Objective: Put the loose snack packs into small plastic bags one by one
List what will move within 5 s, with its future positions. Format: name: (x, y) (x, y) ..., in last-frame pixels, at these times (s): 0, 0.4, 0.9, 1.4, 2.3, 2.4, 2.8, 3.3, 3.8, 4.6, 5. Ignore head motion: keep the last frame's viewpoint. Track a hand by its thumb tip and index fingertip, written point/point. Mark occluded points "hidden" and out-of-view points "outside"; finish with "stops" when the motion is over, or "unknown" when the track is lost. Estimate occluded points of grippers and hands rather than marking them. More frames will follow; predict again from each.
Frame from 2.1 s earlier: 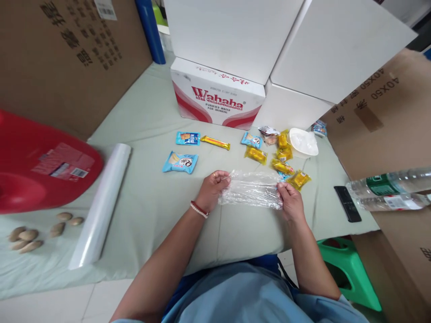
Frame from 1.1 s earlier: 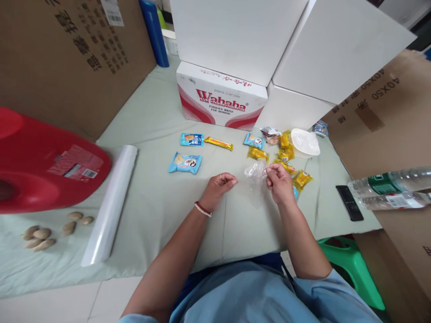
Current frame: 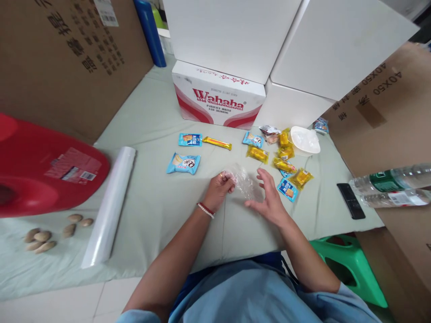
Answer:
clear plastic wrap sheet: (245, 183) (253, 190) (249, 198) (252, 197) (246, 193) (241, 198) (244, 206) (229, 202) (231, 195) (223, 215) (245, 217)
left hand: (237, 179)/(232, 183) (224, 175)/(218, 176) (227, 175)/(219, 177) (227, 172)/(220, 175) (230, 202)/(221, 198) (236, 201)/(230, 204) (223, 215)/(213, 220) (202, 219)/(202, 213) (225, 214)/(219, 206) (186, 234)/(177, 216) (217, 230)/(247, 218)
right hand: (244, 197)/(253, 174) (279, 193)/(278, 192) (284, 191)/(283, 190) (227, 203)/(225, 203) (254, 181)/(254, 185) (246, 189)/(245, 193) (255, 180)/(257, 180) (237, 169)/(237, 169) (257, 171)/(253, 178) (256, 194)/(253, 185) (259, 193)/(251, 182)

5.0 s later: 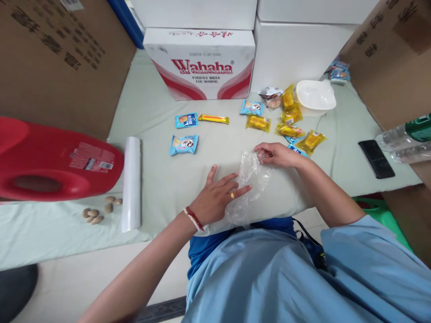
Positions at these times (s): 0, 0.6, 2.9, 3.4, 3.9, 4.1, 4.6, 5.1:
clear plastic wrap sheet: (249, 187) (281, 185) hidden (236, 179) (240, 175) (240, 175) (240, 183) (235, 183)
yellow snack pack: (290, 130) (290, 130) (290, 130) (290, 130) (289, 129) (276, 137) (234, 165) (226, 167)
left hand: (222, 200)/(249, 187) (248, 176)/(250, 156) unknown

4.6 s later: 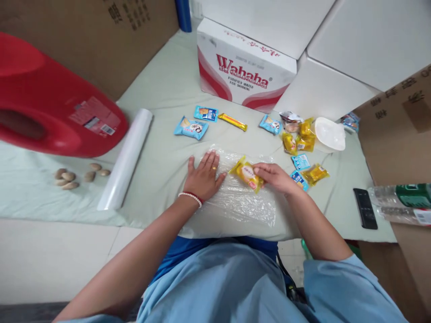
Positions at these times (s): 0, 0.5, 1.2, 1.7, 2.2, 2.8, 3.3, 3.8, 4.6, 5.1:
clear plastic wrap sheet: (242, 193) (237, 192) (243, 191) (237, 192) (232, 194) (233, 196) (235, 195) stops
yellow snack pack: (248, 175) (239, 174) (232, 183) (232, 183) (232, 183) (232, 183) (232, 183) (232, 183) (226, 184) (236, 193)
blue biscuit pack: (300, 180) (300, 180) (296, 186) (302, 182) (236, 181) (242, 177) (241, 178) (241, 178) (238, 181) (237, 183)
right hand: (253, 169)/(248, 172) (243, 179)/(239, 168) (293, 192)/(295, 182) (305, 186)/(302, 186) (238, 189)/(232, 181) (238, 189)/(239, 176) (256, 204)/(253, 198) (247, 191)/(250, 171) (251, 187)/(236, 183) (257, 222)/(251, 207)

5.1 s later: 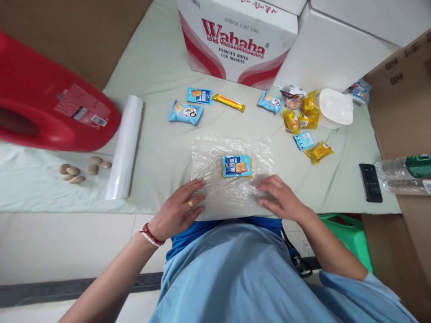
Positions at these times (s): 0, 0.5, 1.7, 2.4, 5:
clear plastic wrap sheet: (233, 175) (235, 168) (226, 161) (230, 165) hidden
blue biscuit pack: (237, 166) (237, 166) (239, 165) (240, 165) (358, 87)
left hand: (201, 206)/(206, 201) (195, 183)/(197, 183) (239, 173)/(246, 168) (226, 187)/(238, 166) unknown
right hand: (259, 202)/(253, 188) (269, 183)/(265, 186) (241, 153)/(238, 154) (237, 178)/(228, 173) (347, 93)/(351, 89)

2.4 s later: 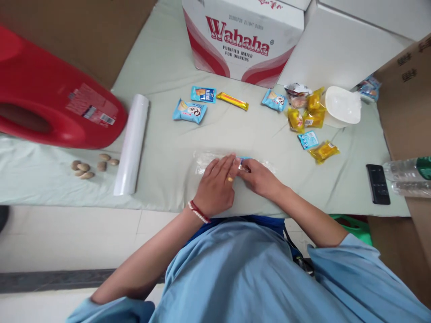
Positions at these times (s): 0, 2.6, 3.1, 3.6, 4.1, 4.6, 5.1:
blue biscuit pack: (243, 164) (366, 86) stops
crumpled clear plastic wrap: hidden (334, 110) (334, 110) (339, 94) (244, 139) (247, 139) (246, 144)
right hand: (239, 177)/(231, 171) (354, 90)/(359, 86) (373, 83)/(365, 92) (340, 90)/(344, 94) (255, 130)/(253, 136) (256, 128)/(259, 134) (261, 127)/(262, 133)

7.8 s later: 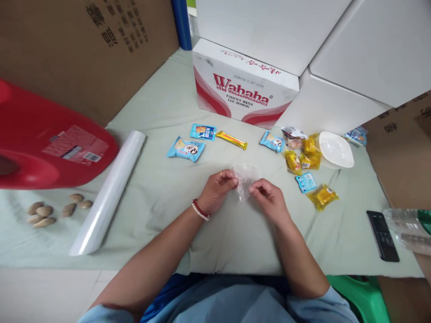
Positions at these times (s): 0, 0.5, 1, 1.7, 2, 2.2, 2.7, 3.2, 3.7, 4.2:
crumpled clear plastic wrap: (245, 180) (246, 183) (255, 181) (259, 179) (248, 184) (253, 182) (260, 191) (255, 206) (258, 191) (263, 194)
left hand: (240, 180)/(234, 180) (243, 185)/(236, 184) (228, 173)/(226, 177) (242, 184)/(238, 188) (244, 185)/(241, 189) (244, 183)/(237, 188) (231, 169)/(239, 178) (249, 193)/(245, 189) (239, 178)/(234, 179) (236, 175)/(229, 175)
right hand: (250, 189)/(252, 194) (249, 194)/(250, 198) (292, 191)/(295, 195) (297, 193)/(300, 196) (271, 200)/(276, 187) (256, 197)/(252, 194) (271, 215)/(260, 215) (283, 217)/(277, 207) (289, 199)/(289, 197) (309, 214)/(310, 210)

